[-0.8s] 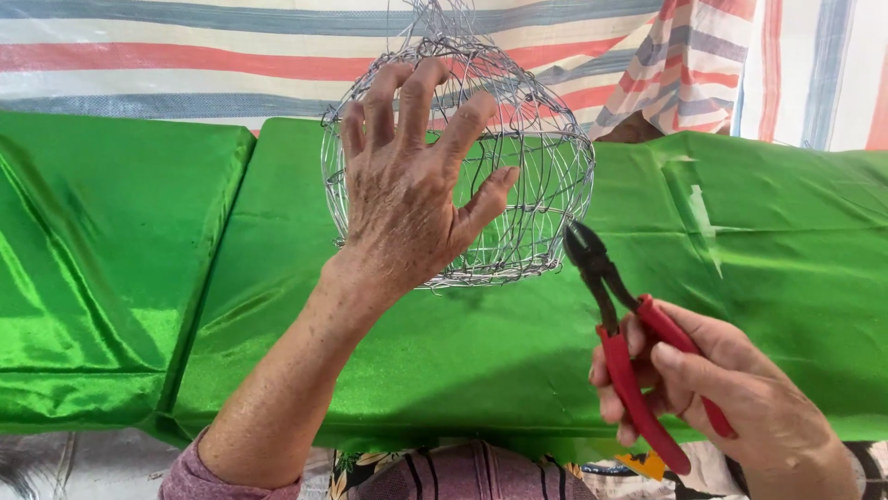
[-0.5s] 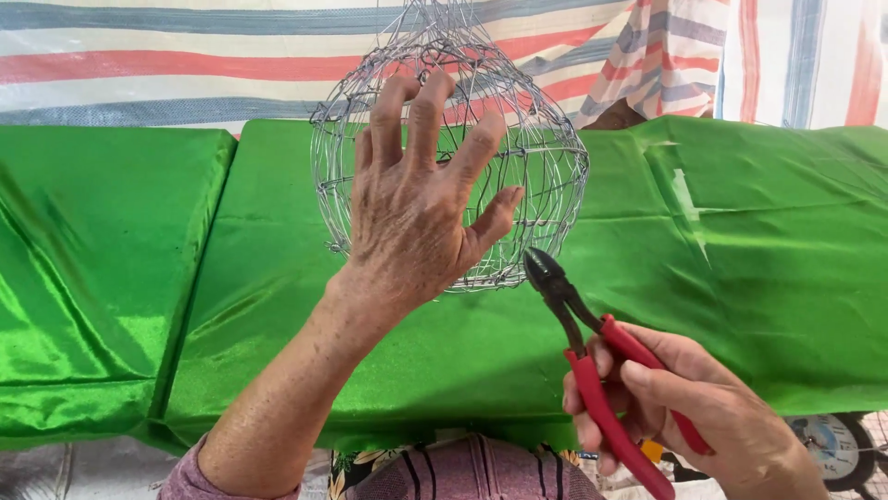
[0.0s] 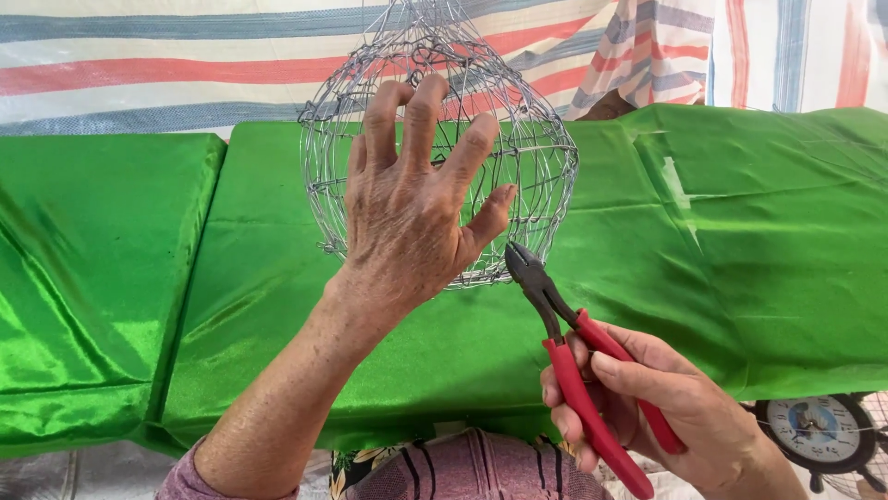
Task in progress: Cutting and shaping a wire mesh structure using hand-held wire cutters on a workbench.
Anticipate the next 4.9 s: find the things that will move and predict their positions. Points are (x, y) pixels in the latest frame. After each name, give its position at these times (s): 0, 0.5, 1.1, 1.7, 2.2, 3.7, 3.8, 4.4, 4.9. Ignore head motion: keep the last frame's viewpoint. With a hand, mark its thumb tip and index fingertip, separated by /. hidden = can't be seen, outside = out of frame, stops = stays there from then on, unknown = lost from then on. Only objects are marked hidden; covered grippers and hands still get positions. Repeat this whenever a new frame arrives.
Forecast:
round wire mesh cage: (438, 156) (441, 154) (435, 138) (430, 137) (425, 133) (420, 150) (422, 151) (414, 161) (421, 173)
red-handled wire cutters: (576, 344) (595, 351) (603, 309) (571, 299) (563, 297) (595, 300) (589, 301) (576, 311) (574, 320)
left hand: (508, 182)/(487, 124) (509, 172)/(488, 114) (468, 131)/(448, 81) (435, 119)/(419, 81) (420, 109)/(403, 78) (474, 173)/(451, 137) (474, 174)/(453, 139) (487, 196)/(468, 168) (489, 212)/(478, 191)
right hand: (591, 362)/(557, 373) (612, 367)/(584, 373) (611, 341)/(595, 332) (578, 331)/(562, 319) (566, 328)/(554, 320) (595, 339)/(596, 311) (592, 340)/(591, 313) (575, 345)/(575, 337) (572, 340)/(566, 346)

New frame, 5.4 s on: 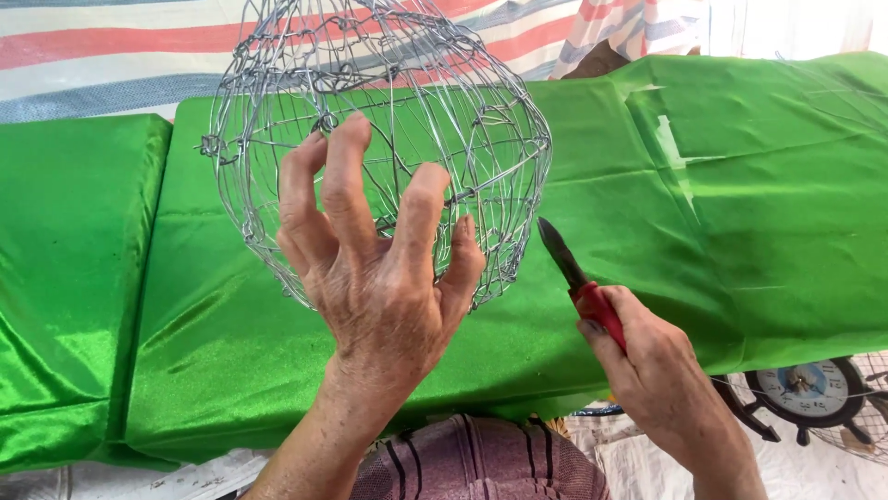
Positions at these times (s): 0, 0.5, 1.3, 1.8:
round wire mesh cage: (380, 156) (377, 159) (369, 151) (348, 123)
red-handled wire cutters: (584, 289) (573, 287) (576, 325) (527, 318)
left hand: (455, 205)/(435, 182) (462, 215)/(450, 189) (433, 172)/(402, 143) (336, 84)/(296, 57)
right hand: (586, 330)/(578, 320) (571, 323)/(574, 319) (585, 353)/(564, 335) (533, 351)/(518, 339)

